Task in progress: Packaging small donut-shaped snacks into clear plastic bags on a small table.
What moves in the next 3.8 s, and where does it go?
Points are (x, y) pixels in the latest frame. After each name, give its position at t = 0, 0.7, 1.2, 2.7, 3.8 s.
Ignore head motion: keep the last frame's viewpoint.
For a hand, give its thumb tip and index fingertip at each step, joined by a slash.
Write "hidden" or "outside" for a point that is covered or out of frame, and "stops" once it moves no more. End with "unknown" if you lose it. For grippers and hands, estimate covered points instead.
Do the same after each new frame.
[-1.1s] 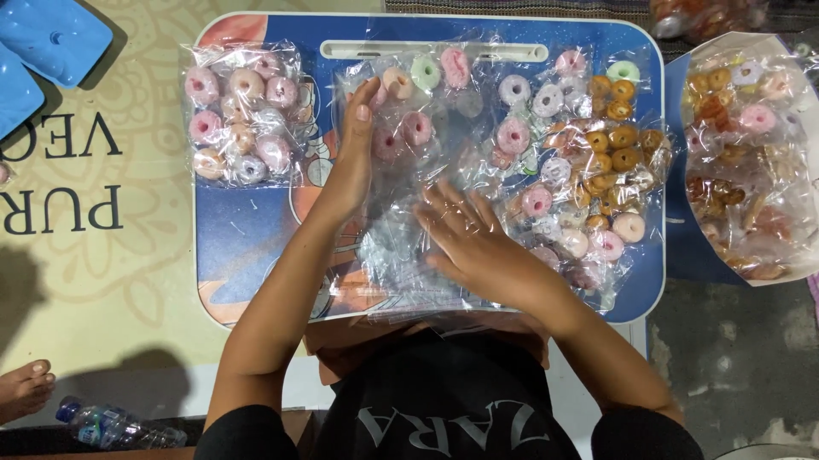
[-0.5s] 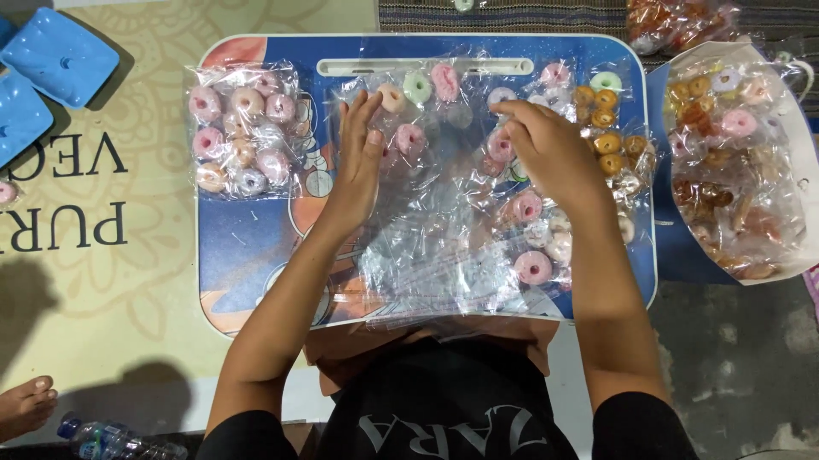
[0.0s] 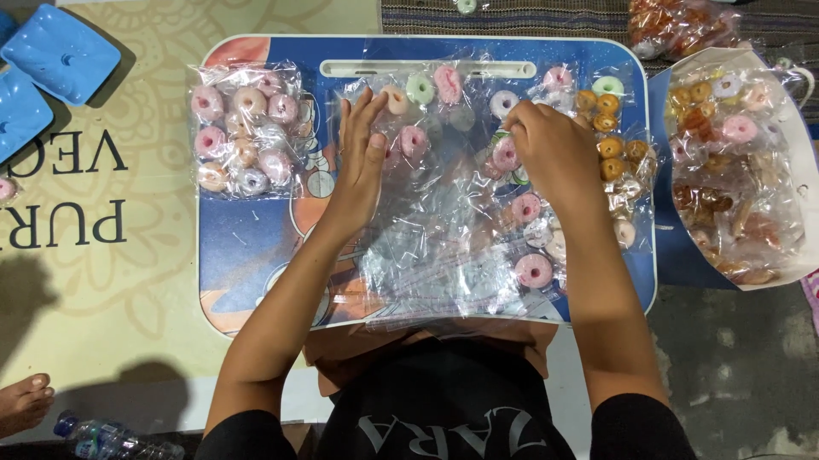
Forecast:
wrapped pink donut-shaped snack: (507, 153) (435, 150) (437, 149) (431, 145) (437, 162)
left hand: (378, 134)/(385, 94) (405, 153)/(417, 116) (418, 165)/(411, 130) (422, 160)/(424, 150) (411, 152)/(413, 146)
right hand: (520, 128)/(510, 127) (475, 130)/(465, 125) (447, 161)/(457, 126) (453, 152)/(458, 125) (452, 144)/(456, 140)

